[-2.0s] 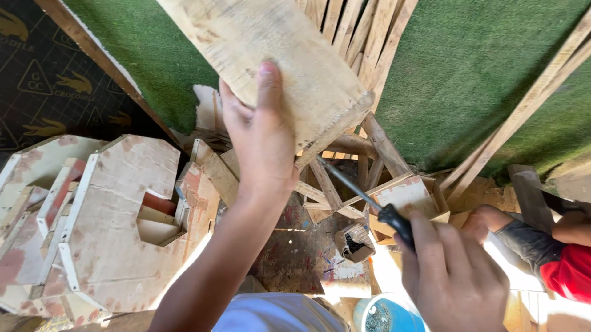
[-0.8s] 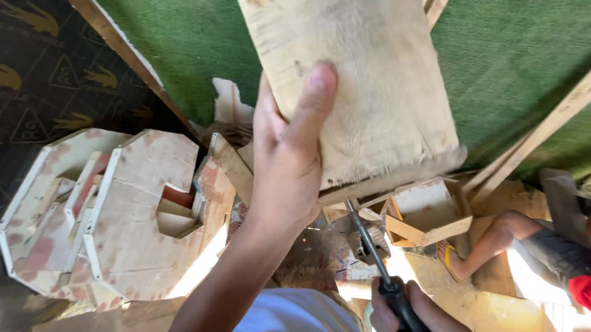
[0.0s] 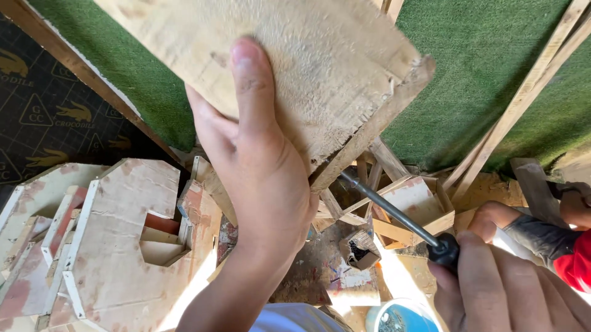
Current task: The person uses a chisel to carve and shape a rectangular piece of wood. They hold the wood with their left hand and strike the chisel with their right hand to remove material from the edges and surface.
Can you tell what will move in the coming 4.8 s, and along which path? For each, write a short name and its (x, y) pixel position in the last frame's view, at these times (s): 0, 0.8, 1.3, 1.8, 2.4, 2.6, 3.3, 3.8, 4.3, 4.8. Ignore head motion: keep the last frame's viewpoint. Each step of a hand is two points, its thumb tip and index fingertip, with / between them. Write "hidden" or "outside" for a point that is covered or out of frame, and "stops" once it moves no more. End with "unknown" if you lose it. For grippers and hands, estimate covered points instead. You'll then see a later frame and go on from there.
L-shaped joined plywood boards: (286, 60) (349, 111) (321, 119) (305, 182) (319, 282) (320, 292) (323, 289) (328, 289) stops
black-handled screwdriver: (436, 244) (328, 287) (354, 284) (349, 286) (309, 287) (305, 287) (304, 284) (308, 289) (300, 280) (310, 288)
left hand: (239, 59)/(209, 26) (328, 128)/(333, 93) (309, 132)/(312, 113) (300, 191)/(300, 185) (304, 264)/(307, 276) (304, 269)/(309, 280) (301, 270)/(305, 279) (302, 269)/(304, 281) (297, 264)/(297, 283) (301, 267)/(295, 284)
right hand: (444, 264)/(468, 231) (344, 287)/(323, 317) (356, 313)/(352, 288) (350, 299)/(353, 293) (308, 295)/(316, 296) (304, 295)/(313, 297) (302, 285)/(309, 298) (307, 300)/(316, 303) (303, 290)/(308, 289) (309, 297)/(317, 302)

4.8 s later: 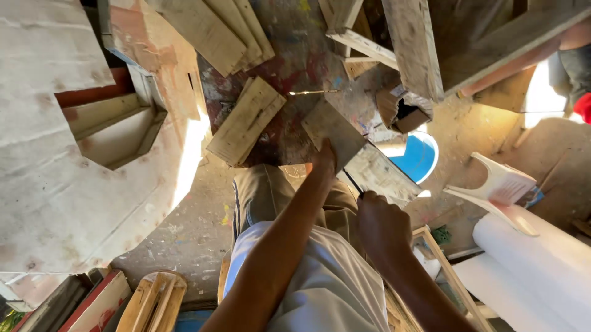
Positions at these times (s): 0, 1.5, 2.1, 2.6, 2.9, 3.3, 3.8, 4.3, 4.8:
right hand: (362, 208)/(372, 211) (363, 189)/(358, 205) (361, 209)/(368, 199) (357, 201)/(359, 221) (358, 196)/(361, 205) (356, 205)/(362, 206) (355, 199)/(358, 203) (354, 201)/(359, 205) (357, 193)/(355, 204)

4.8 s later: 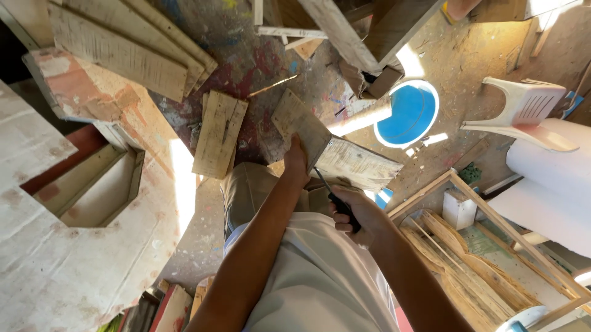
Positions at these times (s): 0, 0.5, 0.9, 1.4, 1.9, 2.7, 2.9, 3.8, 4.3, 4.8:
L-shaped joined plywood boards: (334, 148) (334, 146) (335, 148) (334, 149) (333, 154) (315, 149) (309, 157) (212, 208) (334, 269) (304, 227)
black-handled screwdriver: (332, 196) (330, 191) (335, 198) (330, 191) (329, 196) (335, 200) (365, 206) (413, 221) (506, 264) (480, 232)
left hand: (296, 128)/(295, 149) (295, 129)/(296, 148) (295, 129)/(297, 148) (294, 131)/(292, 150) (299, 125)/(292, 145) (259, 139)/(275, 143) (256, 143)/(262, 152) (298, 216)/(293, 203) (385, 279)/(380, 263) (373, 259)/(365, 244)
right hand: (331, 187)/(333, 198) (330, 202)/(343, 202) (337, 189)/(334, 210) (333, 205)/(340, 201) (326, 198)/(335, 209) (338, 197)/(330, 207) (366, 205)/(358, 213) (412, 231)/(402, 232) (488, 266)/(471, 256) (444, 272)/(463, 220)

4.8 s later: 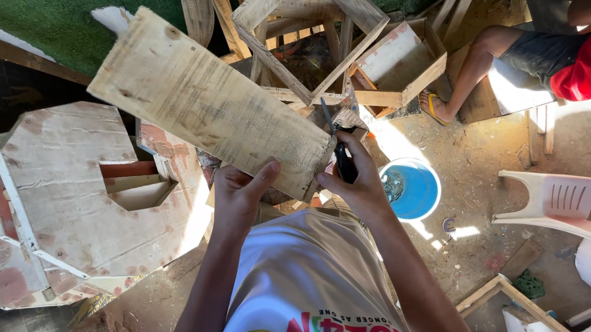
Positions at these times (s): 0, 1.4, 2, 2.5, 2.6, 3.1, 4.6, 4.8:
L-shaped joined plywood boards: (214, 106) (214, 101) (204, 96) (192, 89) (191, 89) (191, 92) (220, 117) (238, 127)
black-handled screwdriver: (338, 143) (341, 141) (367, 150) (355, 154) (359, 152) (344, 145) (329, 180) (329, 201)
left hand: (270, 166)/(271, 163) (267, 161)/(269, 165) (262, 157)/(263, 163) (256, 154)/(256, 156) (256, 152)/(256, 153) (256, 158)/(257, 155) (248, 140)/(249, 133) (250, 144)/(250, 139)
right hand: (319, 176)/(329, 138) (327, 149)/(325, 140) (354, 144)/(350, 144) (344, 147)/(338, 151) (345, 147)/(339, 150) (328, 147)/(328, 141) (333, 190)/(328, 172) (330, 208)/(323, 189)

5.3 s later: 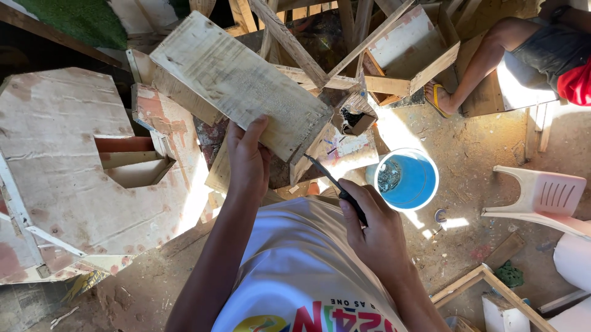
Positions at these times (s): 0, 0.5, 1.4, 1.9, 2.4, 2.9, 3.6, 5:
L-shaped joined plywood boards: (242, 88) (226, 49) outside (301, 94) outside outside outside outside
black-handled screwdriver: (343, 193) (333, 189) (376, 185) (318, 297) (388, 217) (377, 218) (376, 212) (357, 198)
left hand: (263, 119)/(257, 109) (244, 106)/(247, 89) outside (203, 77)/outside outside outside outside outside
right hand: (345, 204)/(342, 183) (336, 213)/(341, 182) (379, 210)/(398, 176) (343, 281)/(319, 263) (394, 239)/(391, 214) (378, 236)/(383, 211) (376, 234)/(386, 197) (361, 215)/(356, 199)

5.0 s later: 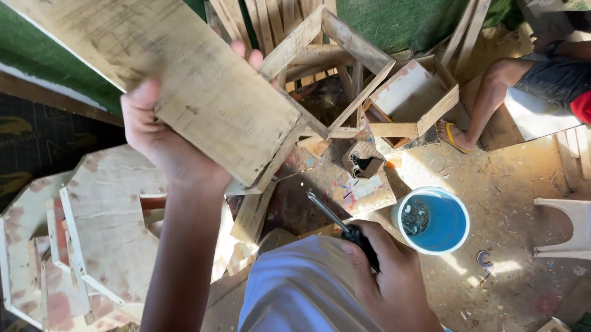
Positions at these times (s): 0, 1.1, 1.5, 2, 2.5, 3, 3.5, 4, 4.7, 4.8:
L-shaped joined plywood boards: (166, 74) (197, 258) (212, 267) (211, 248) (208, 231) (206, 198) (193, 179) (176, 154) (192, 124) (189, 124)
black-handled screwdriver: (348, 231) (397, 311) (398, 311) (400, 308) (389, 296) (389, 279) (383, 267) (362, 268) (340, 256) (341, 247)
left hand: (146, 88)/(207, 36) (202, 201)/(244, 248) (211, 223)/(239, 256) (186, 192)/(234, 237) (200, 184)/(225, 214) (201, 147)/(222, 181) (218, 153)/(212, 159) (197, 117)/(208, 133) (202, 169)/(255, 107) (209, 169)/(255, 111)
right hand: (351, 246)/(349, 232) (402, 323)/(394, 301) (399, 321)/(392, 297) (401, 315)/(396, 292) (392, 304)/(389, 282) (390, 288)/(388, 265) (377, 274)/(388, 245) (355, 283)/(368, 248) (342, 268)/(342, 259) (342, 262)/(340, 255)

